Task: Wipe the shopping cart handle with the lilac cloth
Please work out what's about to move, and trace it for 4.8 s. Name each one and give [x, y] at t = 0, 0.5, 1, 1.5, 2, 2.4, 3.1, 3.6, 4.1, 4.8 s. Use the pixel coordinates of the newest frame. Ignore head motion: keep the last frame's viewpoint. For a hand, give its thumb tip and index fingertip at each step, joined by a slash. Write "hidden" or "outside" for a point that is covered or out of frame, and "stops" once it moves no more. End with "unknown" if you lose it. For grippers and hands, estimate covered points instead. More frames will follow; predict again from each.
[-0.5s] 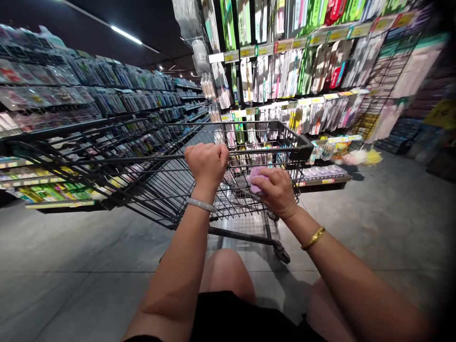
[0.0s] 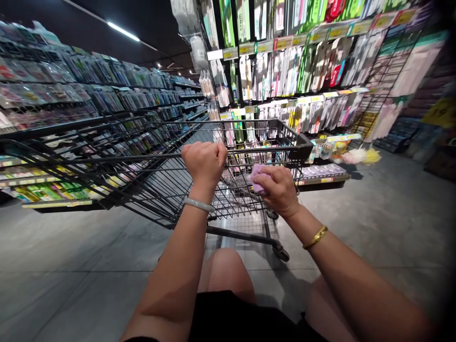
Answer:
lilac cloth: [257, 178] [263, 176] [273, 165] [297, 162] [303, 160] [308, 161] [301, 175] [299, 167] [297, 159] [280, 170]
black wire shopping cart: [184, 177] [183, 176] [197, 178] [202, 176] [198, 179] [197, 179] [208, 180] [208, 176] [218, 176] [225, 175]
left hand: [220, 144]/[218, 161] [219, 143]/[217, 161] [267, 149]/[266, 147] [265, 152]/[264, 150] [263, 153]/[259, 151] [260, 154]/[253, 154] [278, 161]/[275, 150] [271, 157]/[264, 155] [288, 156]/[279, 156] [273, 157]/[264, 170]
right hand: [261, 183]/[256, 177] [265, 180]/[260, 175] [272, 171]/[270, 164] [289, 165]/[292, 157] [293, 163]/[298, 155] [303, 158]/[306, 151] [304, 156]/[305, 156] [299, 152]/[300, 150] [297, 151]/[303, 140] [284, 158]/[287, 154]

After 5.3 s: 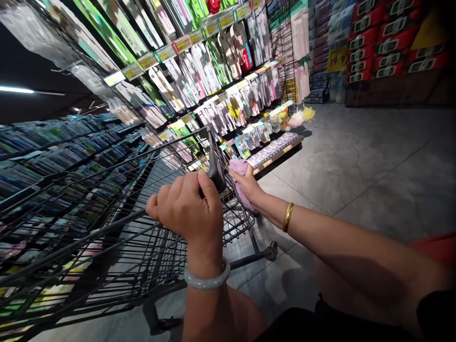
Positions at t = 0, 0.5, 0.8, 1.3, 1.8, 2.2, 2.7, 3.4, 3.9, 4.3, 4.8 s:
lilac cloth: [239, 179] [239, 171] [225, 146] [239, 177] [236, 171] [225, 152] [224, 149] [235, 167] [234, 169] [237, 156] [218, 138]
black wire shopping cart: [142, 230] [140, 233] [137, 232] [135, 234] [135, 234] [135, 226] [136, 215] [140, 212] [127, 234] [125, 240] [135, 234]
left hand: [202, 174]/[205, 191] [204, 172]/[208, 180] [202, 175]/[206, 185] [202, 176]/[206, 185] [202, 179]/[205, 186] [202, 179]/[206, 186] [202, 182]/[206, 187] [201, 180]/[206, 187] [204, 179]/[206, 185] [218, 172]/[217, 156] [180, 177]/[185, 168]
right hand: [230, 171]/[239, 162] [229, 156]/[239, 144] [215, 144]/[224, 125] [231, 166]/[236, 156] [228, 159]/[232, 155] [224, 156]/[225, 145] [222, 150]/[222, 139] [228, 151]/[230, 149] [225, 156]/[231, 154] [225, 146]/[231, 138] [225, 142]/[213, 126]

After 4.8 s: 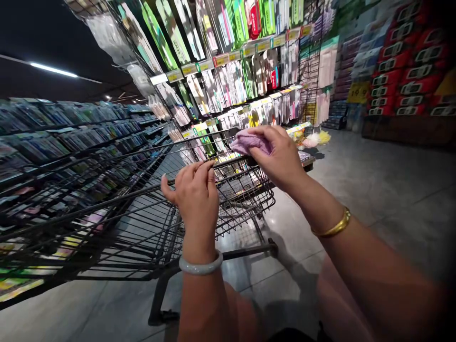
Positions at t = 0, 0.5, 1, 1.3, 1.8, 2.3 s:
lilac cloth: [249, 143] [256, 137] [251, 140] [223, 154] [221, 155] [235, 149]
black wire shopping cart: [167, 211] [165, 212] [157, 213] [156, 214] [146, 219] [157, 217]
left hand: [211, 170]/[215, 164] [199, 172]/[201, 169] [203, 174]/[204, 167] [204, 176]/[207, 164] [190, 174]/[192, 178] [204, 171]/[207, 161]
right hand: [255, 148]/[248, 133] [260, 144]/[255, 128] [257, 148]/[249, 131] [231, 163]/[219, 146] [229, 161]/[218, 146] [243, 156]/[233, 138]

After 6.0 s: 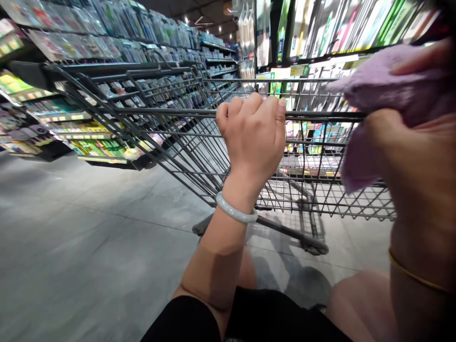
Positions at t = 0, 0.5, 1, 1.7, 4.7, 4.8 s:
lilac cloth: hidden hidden [371, 109] [285, 159] [414, 122] [414, 122]
black wire shopping cart: [221, 152] [222, 152] [223, 152] [224, 153] [240, 151] [240, 151]
left hand: [287, 100]/[278, 121] [287, 100]/[276, 124] [288, 99]/[276, 124] [288, 101]/[280, 123] [341, 107]/[327, 119] [340, 107]/[327, 119]

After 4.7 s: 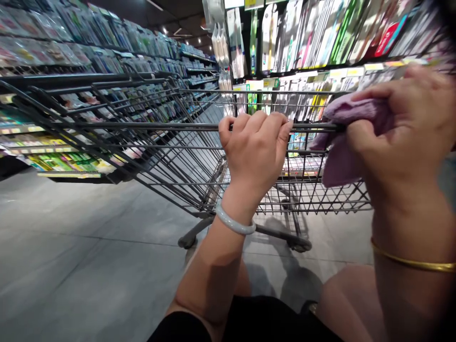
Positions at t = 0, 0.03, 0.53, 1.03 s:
lilac cloth: [349, 133] [350, 133] [310, 135] [355, 126]
left hand: [293, 122]/[288, 131] [293, 122]/[287, 131] [288, 120]/[278, 133] [291, 122]/[272, 136]
right hand: [358, 128]/[351, 97] [358, 125]/[352, 96] [294, 129]/[304, 104] [337, 113]/[365, 88]

